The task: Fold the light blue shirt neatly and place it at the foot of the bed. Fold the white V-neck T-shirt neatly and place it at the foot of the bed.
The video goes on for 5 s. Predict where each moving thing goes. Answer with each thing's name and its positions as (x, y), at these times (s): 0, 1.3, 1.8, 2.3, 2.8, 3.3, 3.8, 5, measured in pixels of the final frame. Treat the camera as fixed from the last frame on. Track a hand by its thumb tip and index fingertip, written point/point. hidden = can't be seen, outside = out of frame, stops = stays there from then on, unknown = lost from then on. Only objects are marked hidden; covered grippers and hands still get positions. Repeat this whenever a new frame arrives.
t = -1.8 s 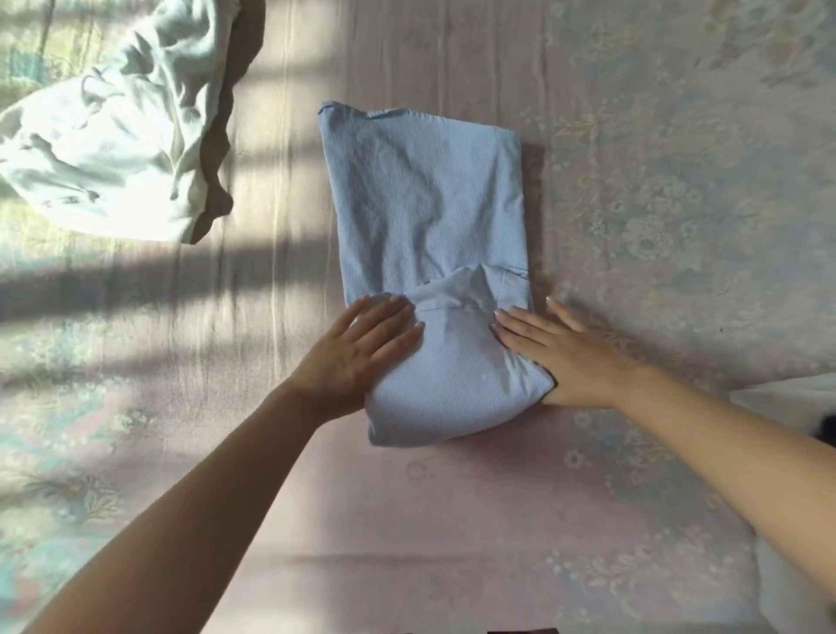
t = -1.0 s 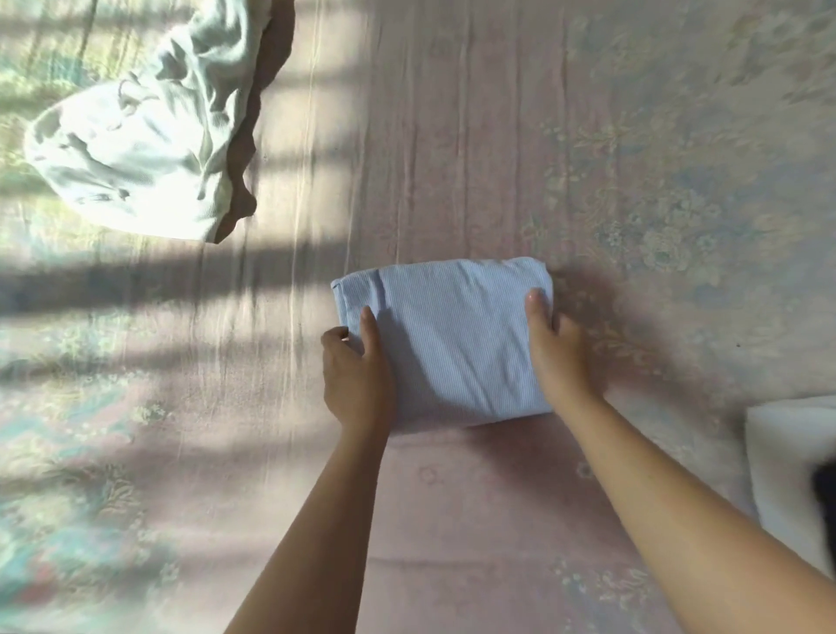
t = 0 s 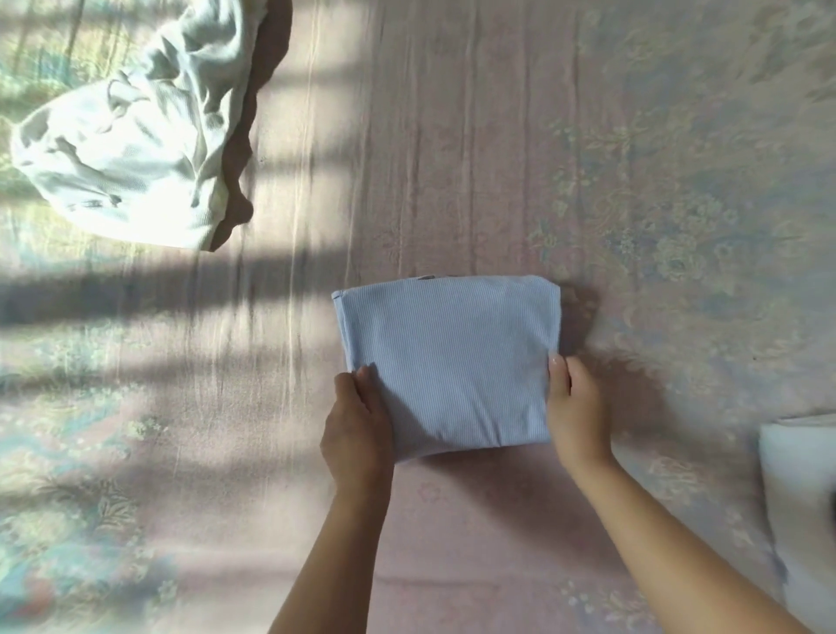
light blue shirt: (452, 363) (501, 359) hidden outside outside outside outside hidden
white V-neck T-shirt: (150, 144) (150, 144) (150, 144) (150, 144) (150, 144) (150, 144) (150, 144) (130, 180)
left hand: (361, 371)/(361, 397) (397, 427)/(462, 369) outside outside outside outside (639, 423)/(589, 374) (217, 366)/(167, 312)
right hand: (557, 355)/(556, 392) (534, 390)/(515, 378) outside outside outside outside (759, 479)/(769, 411) (246, 298)/(242, 307)

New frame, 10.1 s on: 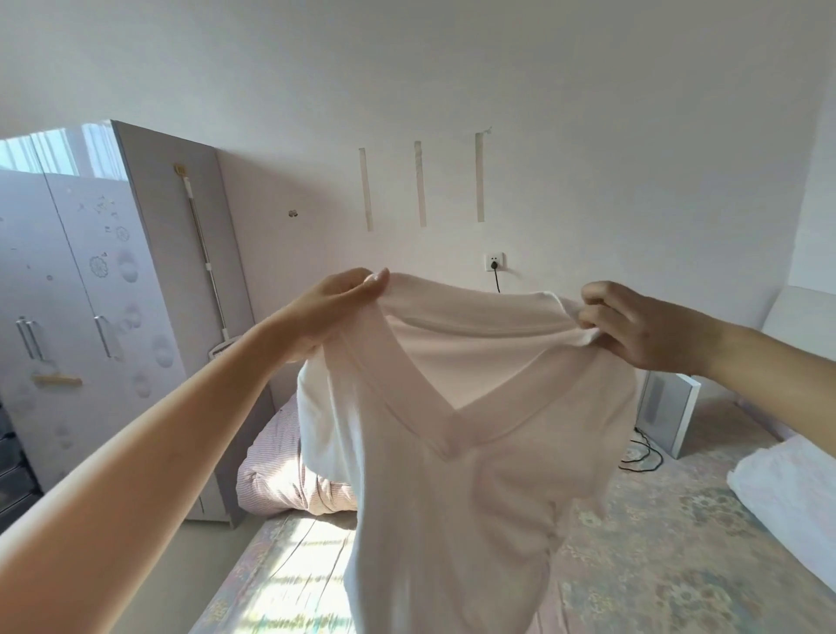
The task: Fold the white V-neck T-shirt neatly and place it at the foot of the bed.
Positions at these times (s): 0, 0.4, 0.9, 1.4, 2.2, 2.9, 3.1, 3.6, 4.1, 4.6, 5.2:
white V-neck T-shirt: (457, 471) (471, 456) (472, 446) (483, 494) outside outside outside outside outside outside outside
left hand: (391, 267)/(387, 304) (376, 300)/(371, 321) (367, 280)/(352, 299) (365, 329)/(358, 345) (427, 577)/(408, 598) outside (405, 622)/(393, 614) outside outside outside outside
right hand: (583, 329)/(578, 313) (596, 285)/(592, 295) (587, 311)/(586, 310) (589, 334)/(582, 345) (632, 585)/(648, 605) outside (536, 618)/(534, 607) outside outside outside outside

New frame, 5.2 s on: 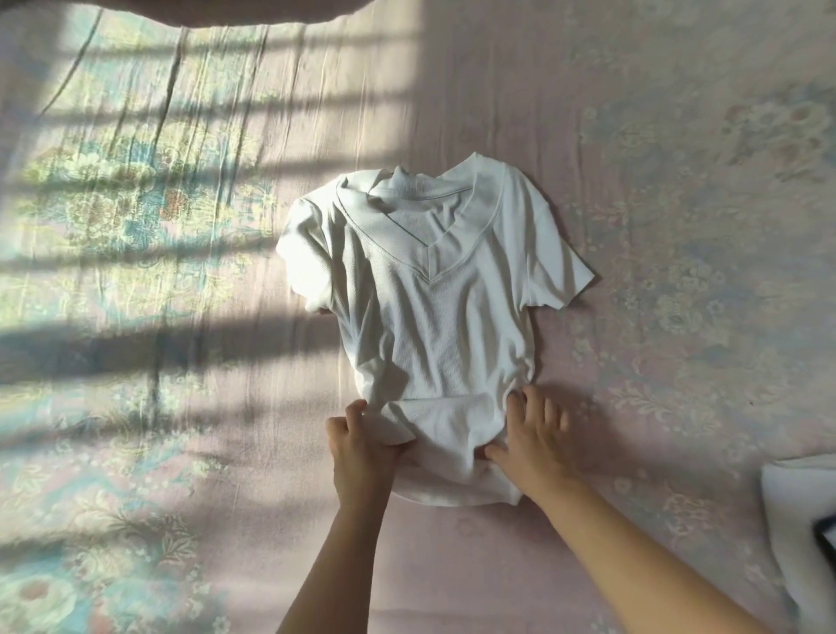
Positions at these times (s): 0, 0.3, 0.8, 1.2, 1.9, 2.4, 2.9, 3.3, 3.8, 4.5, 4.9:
white V-neck T-shirt: (438, 329) (438, 331) (444, 336) (443, 335) (443, 334) (443, 329) (446, 367) (456, 420) (444, 345) (446, 339) (524, 284)
left hand: (401, 440)/(369, 406) (331, 461)/(334, 425) (303, 509)/(328, 505) (369, 471)/(364, 443) (324, 473)/(325, 444) (346, 455)/(355, 440) (312, 561)/(331, 549) (333, 535)/(337, 548) (317, 366)/(317, 358) (308, 388)/(294, 398) (235, 248)/(228, 239)
right hand: (493, 473)/(518, 420) (566, 424)/(571, 427) (591, 450)/(574, 449) (534, 457)/(545, 416) (541, 458)/(555, 415) (578, 422)/(565, 394) (637, 522)/(606, 514) (647, 489)/(641, 499) (575, 337)/(579, 336) (587, 353)/(599, 348) outside

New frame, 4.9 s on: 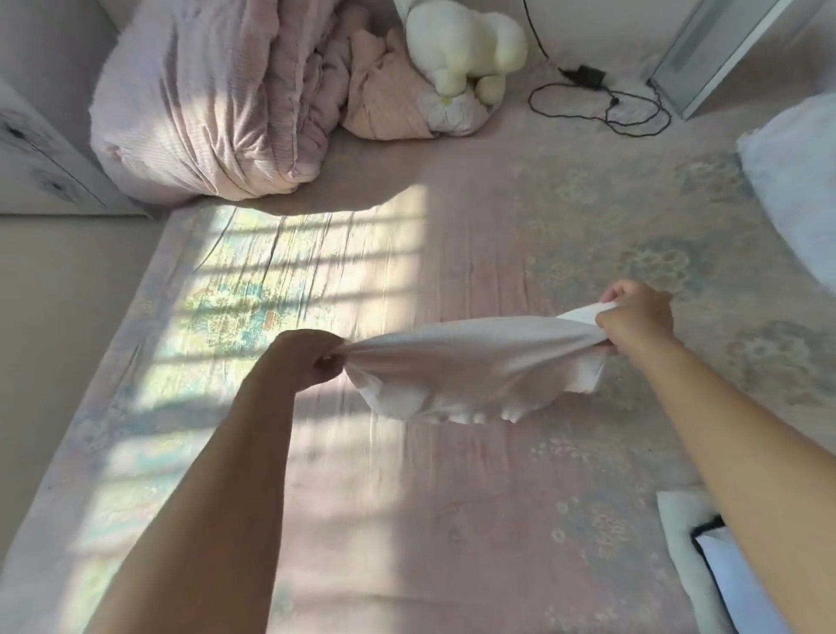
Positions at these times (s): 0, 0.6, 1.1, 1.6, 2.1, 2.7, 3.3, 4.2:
white V-neck T-shirt: (473, 366) (476, 331) (457, 309) (448, 414) (446, 413) (447, 405) (450, 404) (483, 400)
left hand: (338, 352)/(337, 349) (348, 323)/(343, 318) (327, 324)/(325, 313) (345, 471)/(344, 474) (334, 424)/(312, 454) (418, 418)/(407, 391) (406, 407)/(393, 399) (477, 427)/(474, 396)
right hand: (607, 324)/(595, 314) (615, 333)/(602, 330) (591, 324)/(579, 306) (552, 462)/(554, 440) (551, 428)/(568, 445) (484, 422)/(491, 400) (434, 434)/(440, 410) (510, 417)/(521, 423)

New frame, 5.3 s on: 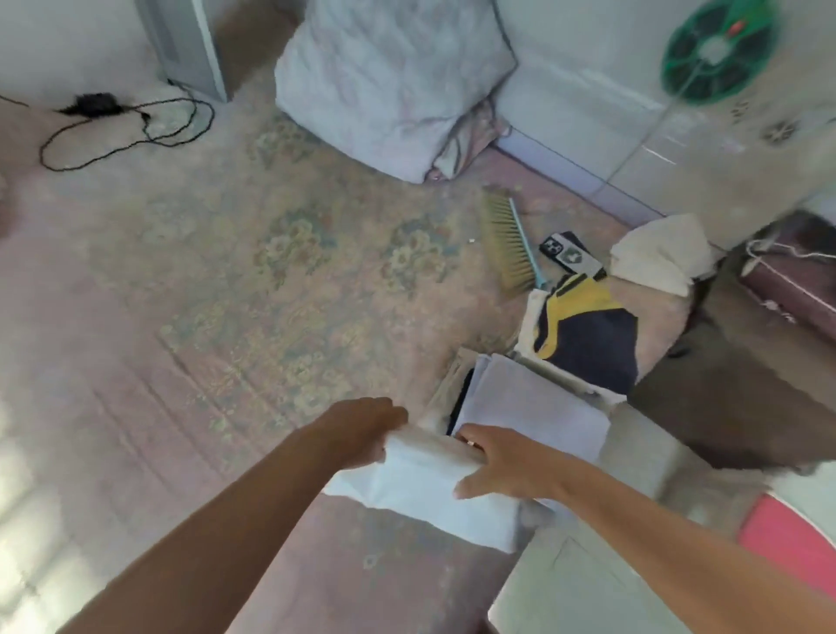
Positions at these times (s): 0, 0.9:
white V-neck T-shirt: (428, 484) (605, 323)
left hand: (388, 444)/(406, 416) (615, 330)/(606, 305)
right hand: (451, 493)/(451, 453) (593, 367)/(625, 319)

